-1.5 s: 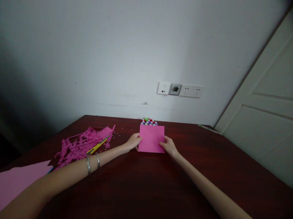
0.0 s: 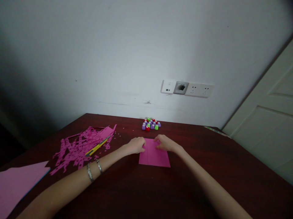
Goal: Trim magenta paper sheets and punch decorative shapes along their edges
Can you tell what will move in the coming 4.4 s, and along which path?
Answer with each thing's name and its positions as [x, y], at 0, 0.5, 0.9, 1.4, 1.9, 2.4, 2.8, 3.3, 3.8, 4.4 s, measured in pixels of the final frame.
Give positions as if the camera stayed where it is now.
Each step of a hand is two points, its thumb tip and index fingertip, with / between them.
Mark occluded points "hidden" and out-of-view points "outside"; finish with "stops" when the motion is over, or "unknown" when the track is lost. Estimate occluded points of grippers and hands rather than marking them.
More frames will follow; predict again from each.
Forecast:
left hand: [143, 150]/[144, 148] [143, 150]/[144, 149] [143, 146]/[144, 149] [142, 139]/[143, 140] [139, 140]/[139, 139] [142, 142]/[140, 139] [143, 142]/[141, 141] [136, 132]/[136, 130] stops
right hand: [158, 147]/[154, 143] [158, 146]/[155, 144] [165, 145]/[166, 147] [164, 149]/[164, 150] [165, 144]/[167, 144] [169, 143]/[170, 140] [169, 143]/[170, 141] [170, 138]/[170, 134] stops

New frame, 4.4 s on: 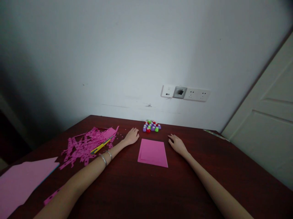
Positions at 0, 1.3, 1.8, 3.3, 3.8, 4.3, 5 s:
purple craft punch: [144, 129] [144, 129] [145, 128] [159, 133] [160, 135] [168, 135] [167, 140]
left hand: [138, 135]/[139, 132] [144, 132]/[143, 128] [144, 130]/[143, 128] [159, 136]/[157, 133] [160, 137]/[159, 134] [150, 147]/[149, 142] [149, 146]/[151, 142]
right hand: [170, 140]/[168, 136] [170, 139]/[168, 135] [170, 139]/[168, 135] [159, 134]/[158, 136] [159, 136]/[159, 136] [168, 135]/[168, 137] [168, 141]/[166, 141]

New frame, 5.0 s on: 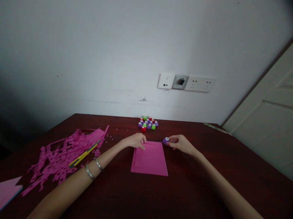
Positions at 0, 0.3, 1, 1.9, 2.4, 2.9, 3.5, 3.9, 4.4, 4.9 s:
purple craft punch: [166, 141] [165, 141] [164, 141] [163, 142] [163, 142] [162, 142] [162, 144] stops
left hand: [145, 150]/[146, 145] [145, 144]/[146, 145] stops
right hand: [167, 144]/[165, 143] [166, 143]/[166, 142] [165, 144]/[165, 142] [164, 144]/[164, 143] [163, 144]/[164, 143] [163, 145]/[163, 143] [163, 147]/[161, 144] stops

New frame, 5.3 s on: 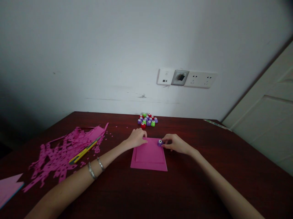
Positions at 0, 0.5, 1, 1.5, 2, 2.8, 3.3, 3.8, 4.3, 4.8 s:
left hand: [147, 141]/[146, 139] [161, 167]/[155, 147] [162, 164]/[157, 142] [156, 134]/[152, 143] [162, 135]/[156, 144] [166, 139]/[157, 147] [161, 139]/[153, 140] [154, 154]/[151, 145] stops
right hand: [161, 145]/[160, 143] [162, 146]/[161, 143] [162, 146]/[162, 140] [159, 136]/[166, 147] [157, 139]/[166, 149] [158, 142]/[165, 148] [157, 141]/[166, 147] [160, 142]/[168, 147] [162, 145]/[160, 143] [168, 143]/[166, 143]

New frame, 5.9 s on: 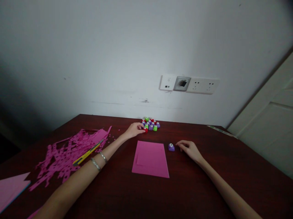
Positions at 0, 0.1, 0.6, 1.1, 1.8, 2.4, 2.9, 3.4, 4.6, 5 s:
red craft punch: [146, 130] [146, 130] [145, 130] [146, 130] [152, 143] [156, 148] [160, 148] [167, 149] stops
left hand: [146, 132]/[145, 129] [145, 131]/[144, 128] [146, 132]/[144, 131] [146, 132]/[144, 131] [151, 146]/[151, 142] [154, 151]/[155, 146] [155, 152]/[155, 144] [145, 148]/[143, 144] [143, 142]/[143, 144] [143, 142]/[143, 143]
right hand: [179, 145]/[176, 146] [180, 145]/[176, 146] [180, 144]/[177, 146] [181, 144]/[177, 146] [180, 143]/[178, 144] [160, 153]/[158, 147] [161, 153]/[162, 150] [167, 154]/[169, 152] [168, 152]/[170, 153] [166, 151]/[169, 150]

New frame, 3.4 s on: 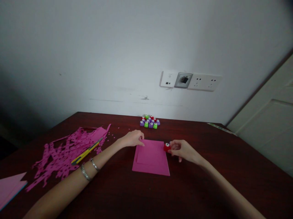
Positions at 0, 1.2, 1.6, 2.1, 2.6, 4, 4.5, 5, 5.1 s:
red craft punch: [167, 147] [169, 147] [167, 145] [167, 145] [167, 146] [164, 152] stops
left hand: [145, 146]/[143, 142] [143, 140]/[143, 142] [143, 140]/[143, 141] [143, 141]/[143, 142] [143, 141]/[144, 142] [145, 143]/[145, 143] [156, 163]/[153, 149] stops
right hand: [168, 152]/[169, 149] [168, 150]/[171, 150] [167, 149]/[170, 147] [167, 149]/[169, 147] [167, 150]/[169, 147] [165, 156]/[164, 154] [166, 156]/[164, 153] stops

